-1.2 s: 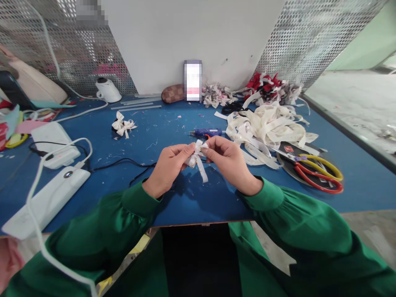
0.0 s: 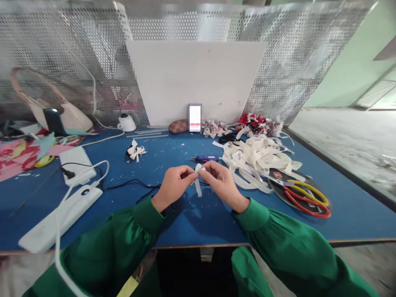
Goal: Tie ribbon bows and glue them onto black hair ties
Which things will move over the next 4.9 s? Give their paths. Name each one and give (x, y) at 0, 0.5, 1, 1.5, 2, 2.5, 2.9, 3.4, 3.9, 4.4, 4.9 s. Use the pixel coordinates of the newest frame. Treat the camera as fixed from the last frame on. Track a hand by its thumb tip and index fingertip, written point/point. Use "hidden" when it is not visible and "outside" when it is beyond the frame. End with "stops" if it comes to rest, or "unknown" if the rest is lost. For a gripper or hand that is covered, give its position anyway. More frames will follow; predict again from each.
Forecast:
white ribbon bow: (199, 170) (200, 157) (201, 160) stops
left hand: (200, 174)/(195, 180) (203, 158)/(197, 167) (203, 165)/(200, 166) (199, 159)/(197, 166) (198, 161)/(195, 164) (198, 158)/(194, 164) (199, 159)/(195, 163) (197, 160)/(194, 163) (196, 155)/(192, 169) (198, 161)/(194, 166) (197, 157)/(194, 165)
right hand: (199, 170)/(202, 175) (202, 154)/(203, 160) (204, 156)/(206, 163) (204, 160)/(204, 165) (201, 164)/(202, 168) (199, 166)/(201, 171) stops

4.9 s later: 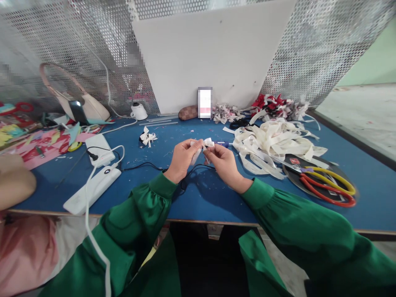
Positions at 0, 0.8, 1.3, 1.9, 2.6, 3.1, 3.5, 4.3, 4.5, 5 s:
white ribbon bow: (207, 144) (205, 142) (144, 120) (149, 137) (148, 135) hidden hidden hidden hidden hidden
pink ribbon strip: hidden hidden hidden hidden hidden hidden hidden (312, 103) (288, 106) (200, 157)
left hand: (204, 139)/(201, 148) (202, 140)/(199, 145) (144, 126)/(144, 120) (152, 147)/(149, 139) (151, 145)/(145, 138) (202, 146)/(194, 155) (213, 158)/(201, 167) (213, 158)/(201, 167) (215, 157)/(211, 157) (214, 156)/(214, 163)
right hand: (204, 150)/(207, 156) (204, 152)/(206, 155) (206, 154)/(206, 152) (204, 157)/(203, 157) (206, 155)/(203, 155) (237, 134)/(232, 137) (295, 128)/(288, 128) (331, 98)/(309, 100) (296, 106)/(277, 105) (211, 158)/(208, 153)

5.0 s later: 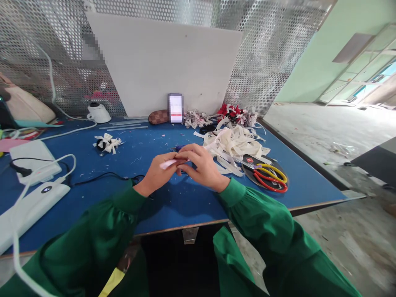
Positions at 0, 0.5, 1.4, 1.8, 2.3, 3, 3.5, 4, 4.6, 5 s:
pink ribbon strip: (169, 163) (171, 145) (191, 148) (193, 170) (197, 176) (197, 188) (191, 189) (211, 165) (201, 177) (203, 174)
blue hot glue gun: (180, 148) (180, 148) (180, 148) (180, 148) (184, 153) (161, 146) (153, 147) (158, 147) (173, 155) (174, 154)
left hand: (183, 162)/(184, 168) (158, 138)/(160, 141) (165, 146)/(167, 149) (190, 201)/(193, 207) (195, 207)/(196, 209) (180, 153)/(182, 156) (177, 153)/(178, 154) (180, 156)/(181, 155) (189, 167)/(188, 168) (189, 167)/(188, 167)
right hand: (179, 164)/(176, 159) (196, 148)/(197, 156) (241, 128)/(247, 125) (194, 159)/(201, 159) (198, 155)/(201, 158) (188, 151)/(191, 159) (180, 156)/(179, 162) (208, 141)/(209, 138) (197, 146)/(194, 148) (202, 143)/(201, 140)

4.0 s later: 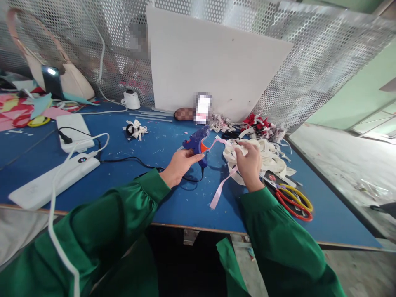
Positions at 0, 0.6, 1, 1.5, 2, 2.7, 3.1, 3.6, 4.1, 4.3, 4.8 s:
pink ribbon strip: (232, 172) (225, 181) (226, 179) stops
blue hot glue gun: (197, 143) (207, 153) (207, 152) (207, 152) (208, 153) (205, 150) stops
left hand: (207, 155)/(205, 154) (213, 168)/(209, 169) (212, 168)/(209, 168) (213, 168)/(208, 169) (212, 169)/(208, 170) (210, 165)/(205, 164) (209, 165)/(203, 165) stops
right hand: (234, 147)/(235, 144) (227, 150)/(223, 151) (232, 148)/(231, 144) (244, 144)/(243, 146) (244, 144)/(241, 145) (234, 146)/(235, 148) (234, 146)/(238, 146) (232, 147)/(233, 146) (234, 146)/(235, 149) (232, 147)/(233, 152) (224, 150)/(224, 154)

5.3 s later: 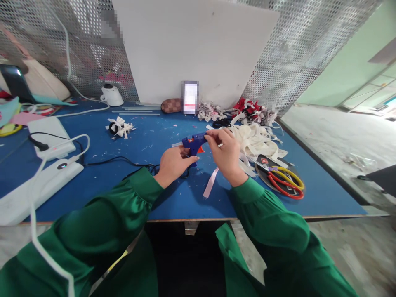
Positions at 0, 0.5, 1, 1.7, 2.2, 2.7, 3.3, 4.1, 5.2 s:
pink ribbon strip: (216, 172) (217, 170) (218, 170) (212, 177) (213, 175) (215, 173) (215, 173) (221, 169) (209, 154)
blue hot glue gun: (195, 144) (180, 135) (179, 138) (171, 140) stops
left hand: (198, 158)/(192, 156) (187, 145)/(182, 151) (187, 138)/(184, 145) (198, 147)/(190, 156) (199, 150)/(200, 149) (165, 115)/(162, 130) (142, 111)/(141, 94) (215, 171)/(213, 173) (210, 156)/(206, 153)
right hand: (209, 136)/(207, 138) (216, 137)/(214, 141) (205, 142)/(206, 144) (201, 148)/(195, 138) (206, 143)/(203, 136) (206, 142)/(204, 139) (207, 144)/(204, 141) (221, 136)/(217, 136) (209, 149)/(206, 150)

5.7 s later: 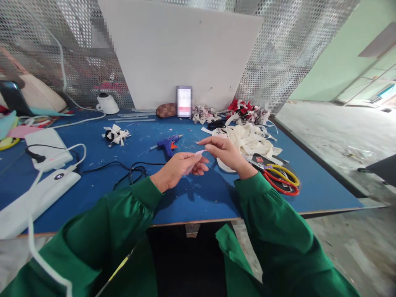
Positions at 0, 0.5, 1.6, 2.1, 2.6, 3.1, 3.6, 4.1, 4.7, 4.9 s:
pink ribbon strip: (200, 153) (198, 148) (191, 144) (187, 143) (189, 152) (192, 156) (196, 157) (196, 160) (197, 161) (201, 162)
left hand: (205, 154)/(207, 162) (200, 150)/(204, 154) (193, 144)/(192, 131) (187, 138)/(184, 126) (189, 140)/(186, 128) (195, 147)/(193, 133) (205, 158)/(204, 142) (205, 163)/(210, 158) (207, 164)/(209, 161) (207, 170)/(212, 161)
right hand: (204, 147)/(199, 146) (206, 143)/(199, 146) (197, 151)/(196, 151) (198, 154)/(194, 141) (197, 160)/(188, 159) (200, 158)/(191, 160) (204, 150)/(204, 154) (200, 150)/(203, 152) (200, 148)/(204, 151) (204, 144)/(209, 147)

